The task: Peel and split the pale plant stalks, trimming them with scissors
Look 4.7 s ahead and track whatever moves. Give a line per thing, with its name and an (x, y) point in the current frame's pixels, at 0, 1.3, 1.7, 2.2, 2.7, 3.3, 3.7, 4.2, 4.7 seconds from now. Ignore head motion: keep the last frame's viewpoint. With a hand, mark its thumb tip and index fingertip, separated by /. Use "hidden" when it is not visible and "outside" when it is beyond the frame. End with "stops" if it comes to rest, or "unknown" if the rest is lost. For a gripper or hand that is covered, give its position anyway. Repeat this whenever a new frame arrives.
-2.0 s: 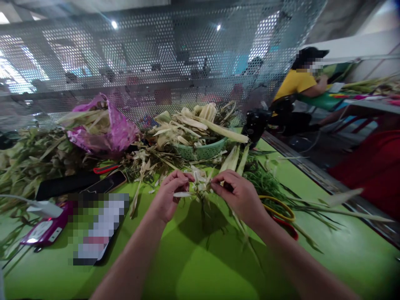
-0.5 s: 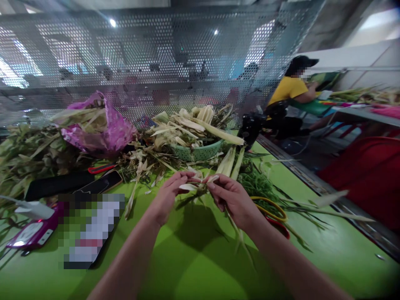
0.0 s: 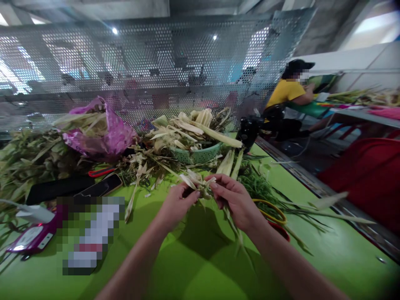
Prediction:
pale split plant stalk piece: (200, 185) (197, 185) (198, 187) (196, 186) (197, 186) (197, 186) (192, 185) (189, 183) (183, 182)
scissors with red and yellow handles: (261, 212) (261, 212) (261, 212) (261, 212) (261, 212) (261, 212) (261, 212) (246, 209) (256, 214)
left hand: (202, 191)/(206, 184) (201, 192)/(203, 194) (199, 191)/(201, 186) (200, 189)/(199, 184) (197, 190)/(197, 186) (197, 187)/(199, 187) (190, 183)/(191, 184) (187, 182)/(188, 183) (181, 178)/(180, 183)
right hand: (210, 182)/(207, 178) (205, 189)/(202, 186) (213, 184)/(211, 184) (202, 190)/(205, 192) (203, 186)/(204, 186) (205, 187)/(205, 190) (231, 192)/(226, 186) (267, 222)/(246, 198) (254, 218)/(244, 193)

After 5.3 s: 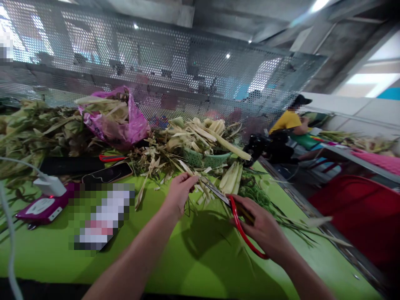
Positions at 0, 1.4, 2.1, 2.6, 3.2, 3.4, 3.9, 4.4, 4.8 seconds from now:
pale split plant stalk piece: (198, 181) (204, 183) (214, 185) (215, 187) (200, 176) (197, 176) (198, 177) (197, 179) (203, 186)
scissors with red and yellow handles: (234, 208) (239, 209) (239, 182) (237, 177) (239, 182) (235, 188) (228, 196) (226, 197) (233, 187)
left hand: (200, 176)/(197, 182) (205, 180)/(204, 184) (209, 193)/(216, 192) (217, 189)/(215, 184) (200, 174)/(198, 174) (196, 171)/(195, 172) (201, 174)/(198, 175) (202, 176)/(199, 176) (205, 185)/(207, 184)
right hand: (231, 216)/(227, 196) (230, 210)/(228, 199) (226, 184)/(226, 174) (221, 183)/(222, 169) (229, 188)/(223, 173) (225, 194)/(219, 179) (217, 202)/(210, 190) (215, 200)/(209, 194) (220, 193)/(216, 186)

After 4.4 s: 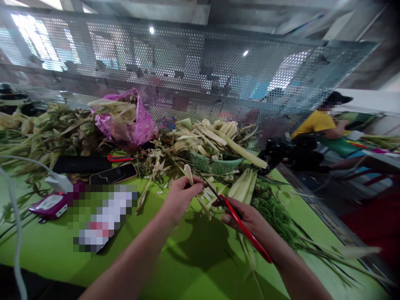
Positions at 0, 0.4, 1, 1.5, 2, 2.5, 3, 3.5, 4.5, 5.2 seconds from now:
pale split plant stalk piece: (200, 187) (207, 195) (221, 208) (218, 206) (223, 200) (234, 197) (215, 191) (207, 190) stops
scissors with red and yellow handles: (231, 212) (240, 201) (236, 196) (242, 200) (262, 196) (278, 199) (252, 197) (256, 228) (263, 234) (253, 208)
left hand: (205, 184)/(203, 184) (209, 195)/(212, 193) (219, 217)/(219, 212) (217, 210)/(218, 212) (211, 193)/(206, 200) (236, 218)/(230, 198) (211, 191)/(209, 196) (209, 192)/(209, 195) (211, 198)/(212, 200) (205, 182)/(206, 180)
right hand: (220, 213)/(214, 204) (226, 205)/(222, 195) (222, 202)/(225, 187) (226, 203)/(228, 187) (242, 195)/(250, 184) (256, 192)/(265, 185) (239, 200)/(241, 187) (246, 236)/(236, 222) (246, 237)/(241, 231) (239, 209)/(235, 200)

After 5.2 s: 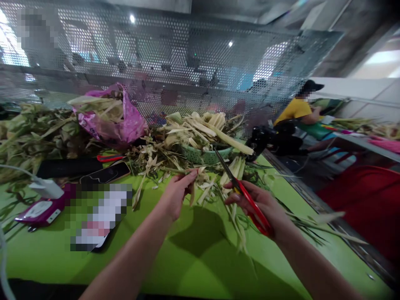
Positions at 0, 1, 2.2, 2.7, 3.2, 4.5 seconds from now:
pale split plant stalk piece: (201, 182) (206, 181) (197, 170) (199, 172) (201, 174) (193, 173)
scissors with red and yellow handles: (242, 191) (235, 176) (228, 186) (218, 193) (221, 195) (218, 209)
left hand: (197, 172)/(198, 170) (172, 156)/(188, 157) (190, 167)/(184, 167) (197, 172)/(190, 171) (199, 174)/(192, 175) (191, 168)/(186, 165)
right hand: (229, 193)/(226, 186) (223, 185)/(226, 167) (225, 191)/(215, 175) (217, 199)/(209, 178) (215, 198)/(206, 179) (220, 212)/(214, 195)

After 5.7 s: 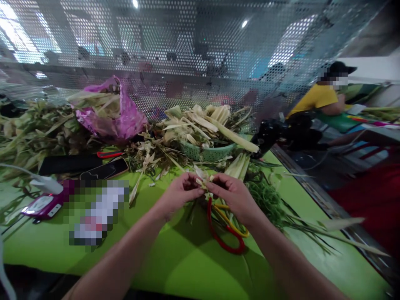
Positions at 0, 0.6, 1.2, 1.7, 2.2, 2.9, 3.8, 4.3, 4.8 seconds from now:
left hand: (208, 190)/(204, 182) (208, 194)/(208, 192) (209, 190)/(208, 190) (199, 178)/(200, 175) (197, 177)/(196, 180) (203, 183)/(199, 182) (201, 182)/(199, 182) stops
right hand: (207, 182)/(209, 186) (212, 178)/(213, 185) (211, 179)/(212, 184) (207, 182)/(208, 179) (207, 183)/(207, 180) (208, 182)/(208, 179) stops

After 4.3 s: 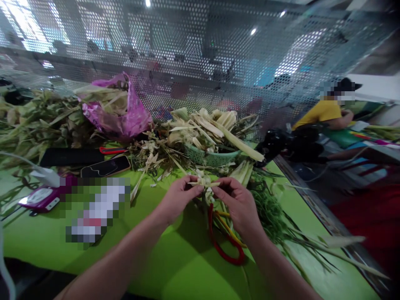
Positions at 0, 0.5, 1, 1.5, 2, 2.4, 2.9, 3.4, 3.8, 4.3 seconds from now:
pale split plant stalk piece: (206, 185) (206, 186) (206, 187) (206, 187) (205, 185) (207, 183) (204, 185) (203, 185) (202, 185) (198, 182)
left hand: (205, 186)/(202, 183) (206, 187)/(203, 184) (210, 196)/(206, 185) (208, 193)/(201, 185) (202, 182)/(201, 183) (203, 183)/(202, 185) (201, 181)/(200, 184) (199, 182)/(197, 186) (199, 182)/(197, 187) (195, 177)/(192, 183)
right hand: (213, 186)/(216, 184) (213, 188)/(215, 185) (213, 188)/(214, 192) (211, 189)/(213, 186) (211, 188)/(215, 189) (212, 187)/(217, 187) (210, 187)/(215, 188) (209, 188)/(210, 187) (209, 186)/(210, 188) (248, 147)/(257, 128)

